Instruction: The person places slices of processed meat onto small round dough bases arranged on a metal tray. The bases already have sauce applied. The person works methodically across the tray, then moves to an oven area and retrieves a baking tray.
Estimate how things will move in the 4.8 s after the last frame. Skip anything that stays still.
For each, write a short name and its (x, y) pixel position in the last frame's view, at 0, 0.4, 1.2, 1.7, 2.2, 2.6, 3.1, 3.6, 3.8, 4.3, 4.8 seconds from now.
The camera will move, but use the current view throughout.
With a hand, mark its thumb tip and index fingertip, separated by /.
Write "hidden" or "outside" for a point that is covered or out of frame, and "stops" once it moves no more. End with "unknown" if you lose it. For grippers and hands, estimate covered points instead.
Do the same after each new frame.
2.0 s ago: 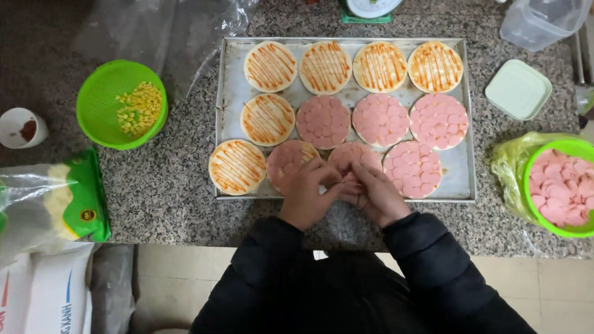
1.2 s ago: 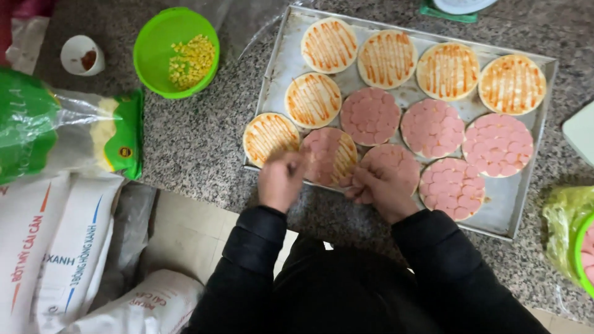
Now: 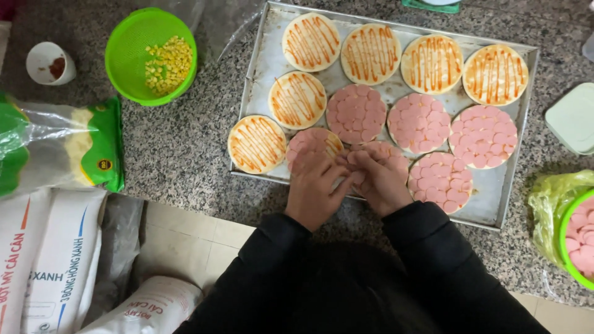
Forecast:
handful of pink meat slices: (355, 163) (366, 153) (373, 163) (364, 164) (369, 170) (373, 171) (371, 173) (374, 173) (371, 172) (368, 174) (362, 177)
left hand: (354, 174)/(346, 174) (363, 163)/(355, 166) (330, 133)/(324, 138) (359, 157)/(350, 157) (343, 148)/(337, 147) (338, 147)/(327, 151) (368, 167)/(368, 160) (325, 158)/(321, 152) (344, 166)/(339, 165) (336, 157)/(329, 161) (358, 172)/(354, 167)
right hand: (355, 150)/(350, 153) (369, 146)/(368, 150) (372, 160)/(369, 160) (367, 157)/(357, 159) (367, 166)/(363, 171) (371, 167)/(365, 167) (374, 161)/(359, 157) (380, 164)/(367, 161) (371, 165)/(364, 168) (368, 169)/(366, 166) (358, 175)/(356, 169)

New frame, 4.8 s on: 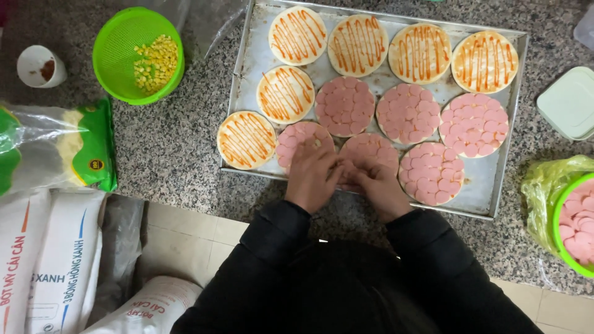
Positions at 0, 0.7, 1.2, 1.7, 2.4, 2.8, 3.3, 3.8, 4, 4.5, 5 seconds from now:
left hand: (346, 165)/(342, 161) (326, 162)/(316, 167) (323, 160)/(315, 166) (338, 168)/(336, 169) (317, 172)/(310, 170) (315, 167)/(308, 166) (336, 166)/(334, 162) (306, 140)/(300, 144) (322, 146)/(317, 145) (318, 140)/(310, 138) (338, 159)/(333, 159)
right hand: (346, 169)/(345, 163) (356, 164)/(356, 169) (355, 164)/(352, 169) (348, 164)/(344, 174) (349, 165)/(349, 167) (349, 164)/(343, 168) (346, 163)/(337, 167) (354, 158)/(350, 161) (352, 161)/(352, 159) (347, 161)/(347, 159) (341, 161)/(341, 161)

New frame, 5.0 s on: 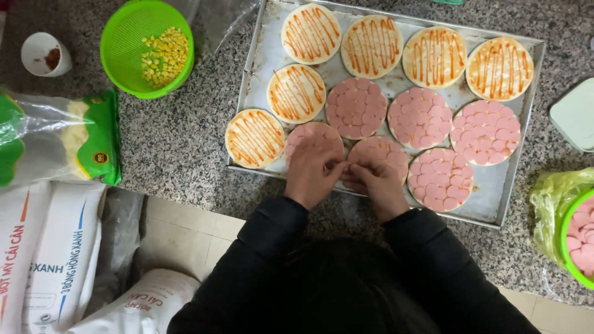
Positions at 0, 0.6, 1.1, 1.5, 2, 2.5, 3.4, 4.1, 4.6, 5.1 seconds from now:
handful of pink meat slices: hidden hidden hidden hidden hidden (592, 228) (427, 184) (352, 175) (362, 174) (360, 178)
left hand: (349, 163)/(344, 162) (334, 152)/(330, 151) (331, 145)/(320, 144) (343, 141)/(339, 144) (416, 185)/(406, 194) (448, 213)/(443, 211) (439, 195)/(443, 186) (343, 180)/(341, 178) (328, 164)/(322, 166) (324, 155)/(316, 162)
right hand: (350, 165)/(350, 164) (354, 166)/(347, 166) (358, 167)/(351, 169) (422, 176)/(413, 176) outside (580, 232)/(593, 222) (443, 176)/(420, 170) (350, 169)/(346, 167) (371, 167)/(363, 167) (360, 174)/(357, 174)

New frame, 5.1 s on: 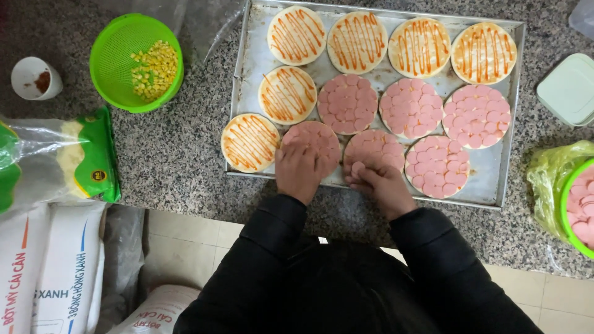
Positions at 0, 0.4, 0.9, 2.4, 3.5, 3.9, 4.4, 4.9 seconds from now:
handful of pink meat slices: (358, 171) (333, 191) (326, 185) (338, 100) (323, 96) (321, 100) (325, 96) (319, 96)
left hand: (321, 152)/(313, 160) (326, 191)/(325, 179) (322, 191)/(318, 190) (292, 74)/(286, 83) (304, 88)/(313, 84) (304, 91)/(299, 91) (295, 83)/(287, 89) (295, 79)/(286, 84)
right hand: (358, 167)/(354, 167) (330, 191)/(329, 186) (325, 187)/(321, 187) (337, 97)/(333, 98) (318, 82)/(320, 95) (324, 91)/(321, 102) (326, 93)/(329, 94) (328, 88)/(319, 98)

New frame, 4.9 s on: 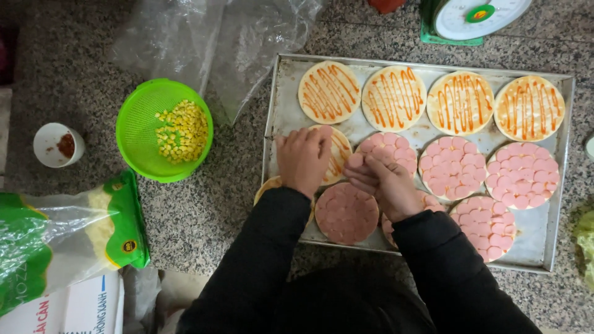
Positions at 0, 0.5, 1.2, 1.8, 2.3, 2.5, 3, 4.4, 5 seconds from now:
left hand: (328, 141)/(319, 146) (349, 164)/(344, 160) (326, 154)/(321, 156) (331, 155)/(323, 156) (319, 163)/(311, 168) (327, 165)/(320, 172) (321, 162)/(313, 171) (402, 219)/(401, 214) (452, 241)/(444, 227)
right hand: (365, 155)/(356, 165) (357, 163)/(350, 169) (359, 160)/(360, 165) (354, 161)/(352, 169) (355, 166)/(347, 166) (357, 167)/(348, 168) (359, 168)/(349, 168) outside outside

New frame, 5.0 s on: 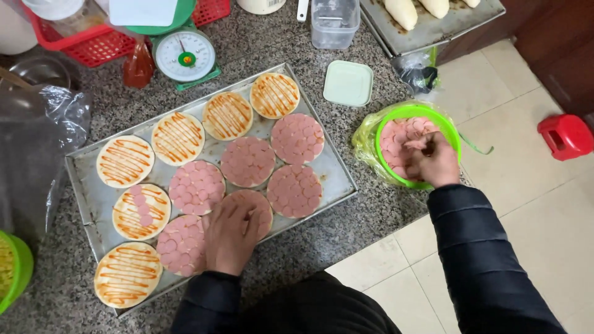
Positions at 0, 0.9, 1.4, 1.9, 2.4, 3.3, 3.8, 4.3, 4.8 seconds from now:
handful of pink meat slices: (415, 146) (257, 192) (170, 225) (181, 215) (187, 216) hidden hidden hidden hidden
left hand: (258, 214)/(255, 207) (233, 205)/(237, 198) (152, 232)/(148, 232) (154, 229)/(154, 238) (147, 231)/(143, 240) (233, 240)/(240, 235) (205, 282)/(188, 264) (373, 201)/(377, 181) (398, 173)/(404, 156)
right hand: (414, 151)/(422, 147) (253, 188)/(248, 182) (162, 218)/(166, 218) (174, 206)/(173, 209) (181, 211)/(177, 209) (441, 145)/(470, 137) (394, 160)/(395, 150) (468, 231)/(469, 221) (505, 309)/(496, 300)

